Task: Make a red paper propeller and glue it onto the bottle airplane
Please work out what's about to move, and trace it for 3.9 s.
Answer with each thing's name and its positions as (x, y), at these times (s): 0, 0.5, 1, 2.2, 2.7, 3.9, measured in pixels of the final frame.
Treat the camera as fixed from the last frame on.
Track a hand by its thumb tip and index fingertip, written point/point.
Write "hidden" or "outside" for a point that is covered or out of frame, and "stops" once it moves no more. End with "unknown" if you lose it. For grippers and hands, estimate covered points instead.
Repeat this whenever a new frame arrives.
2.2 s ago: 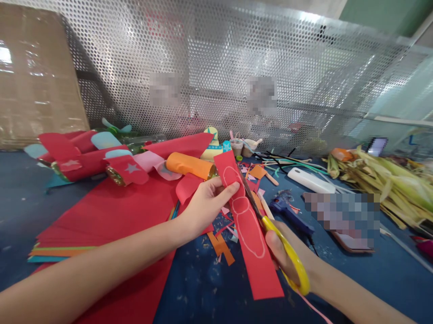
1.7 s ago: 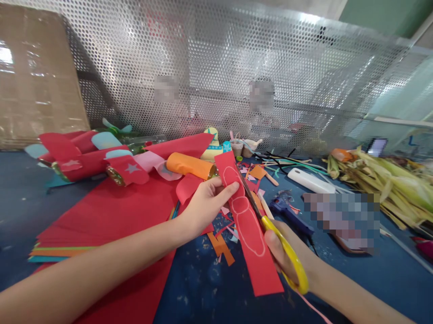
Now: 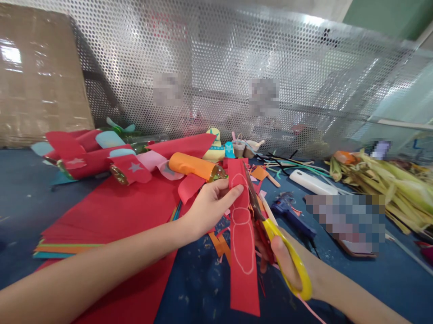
red paper strip with propeller outline: (241, 217) (242, 217) (241, 217) (237, 215) (235, 214) (223, 206)
left hand: (245, 188)/(243, 197) (247, 188)/(244, 199) (246, 188)/(244, 196) (242, 185)/(241, 196) (242, 185)/(238, 196) (237, 177)/(236, 190)

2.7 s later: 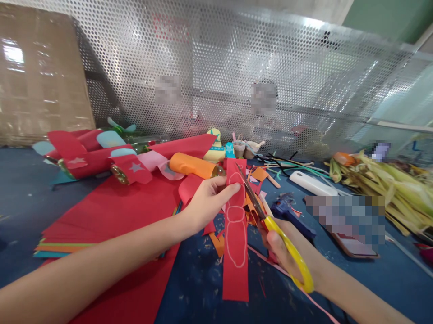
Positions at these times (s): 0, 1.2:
red paper strip with propeller outline: (235, 214) (223, 206)
left hand: (242, 186)/(239, 196) (238, 177)/(237, 191)

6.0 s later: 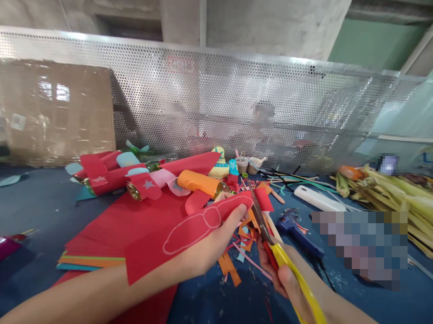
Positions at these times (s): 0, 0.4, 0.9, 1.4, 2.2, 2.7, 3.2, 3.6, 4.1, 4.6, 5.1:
red paper strip with propeller outline: (211, 218) (210, 214) (210, 210) (208, 197) (215, 187) (214, 189) stops

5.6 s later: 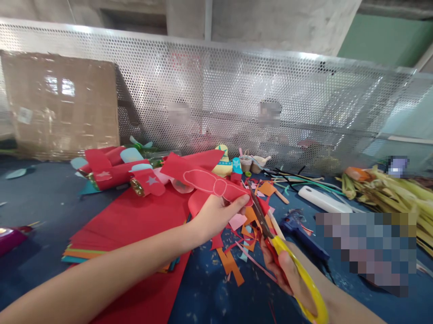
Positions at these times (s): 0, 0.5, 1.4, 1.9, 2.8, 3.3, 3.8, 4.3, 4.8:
red paper strip with propeller outline: (219, 186) (218, 182) (220, 179) (223, 180) (225, 180) (226, 178) stops
left hand: (247, 196)/(243, 212) (246, 195)/(242, 209) (246, 199)/(241, 204) (250, 206)/(244, 211) (250, 209)/(244, 213) (249, 200)/(243, 209) (249, 203)/(242, 212) (246, 203)/(238, 214) (245, 197)/(240, 208)
right hand: (274, 248)/(260, 258) (272, 248)/(268, 259) (263, 249)/(267, 260) (261, 253)/(253, 239) (257, 249)/(251, 237) (270, 245)/(263, 260) (269, 247)/(261, 256) (270, 248)/(263, 246) (271, 246)/(262, 252)

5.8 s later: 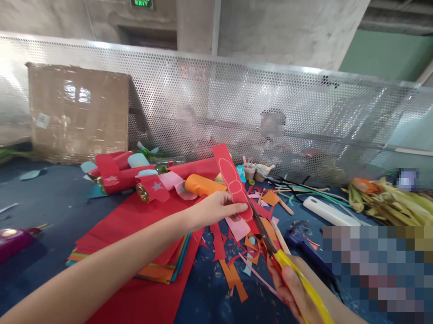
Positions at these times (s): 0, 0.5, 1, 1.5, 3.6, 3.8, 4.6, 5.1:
red paper strip with propeller outline: (235, 186) (237, 186) (244, 191) (248, 194) stops
left hand: (251, 208)/(247, 216) (248, 199)/(245, 210) (254, 207)/(254, 218) (260, 213)/(261, 224) (262, 212)/(260, 221) (263, 211)/(261, 222) (253, 201)/(251, 212) (251, 204)/(250, 214)
right hand: (277, 261)/(266, 265) (277, 258)/(270, 268) (279, 265)/(257, 264) (268, 259)/(254, 261) (283, 265)/(270, 284) (281, 266)/(269, 284) unknown

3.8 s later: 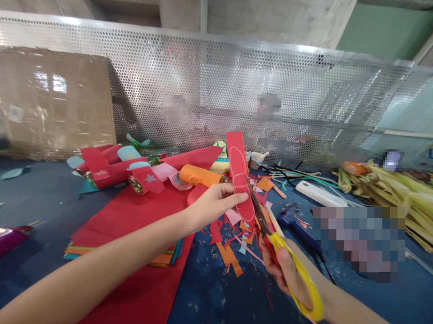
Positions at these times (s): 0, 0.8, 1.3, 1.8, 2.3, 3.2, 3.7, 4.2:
red paper strip with propeller outline: (240, 181) (238, 180) (239, 182) (239, 182) (238, 182) (240, 187) (244, 193) (244, 194)
left hand: (254, 196)/(252, 206) (245, 187)/(243, 198) (243, 190)/(243, 200) (244, 190)/(246, 201) (245, 190)/(244, 200) (247, 194)/(245, 205) (253, 197)/(246, 217) (255, 199)/(250, 220)

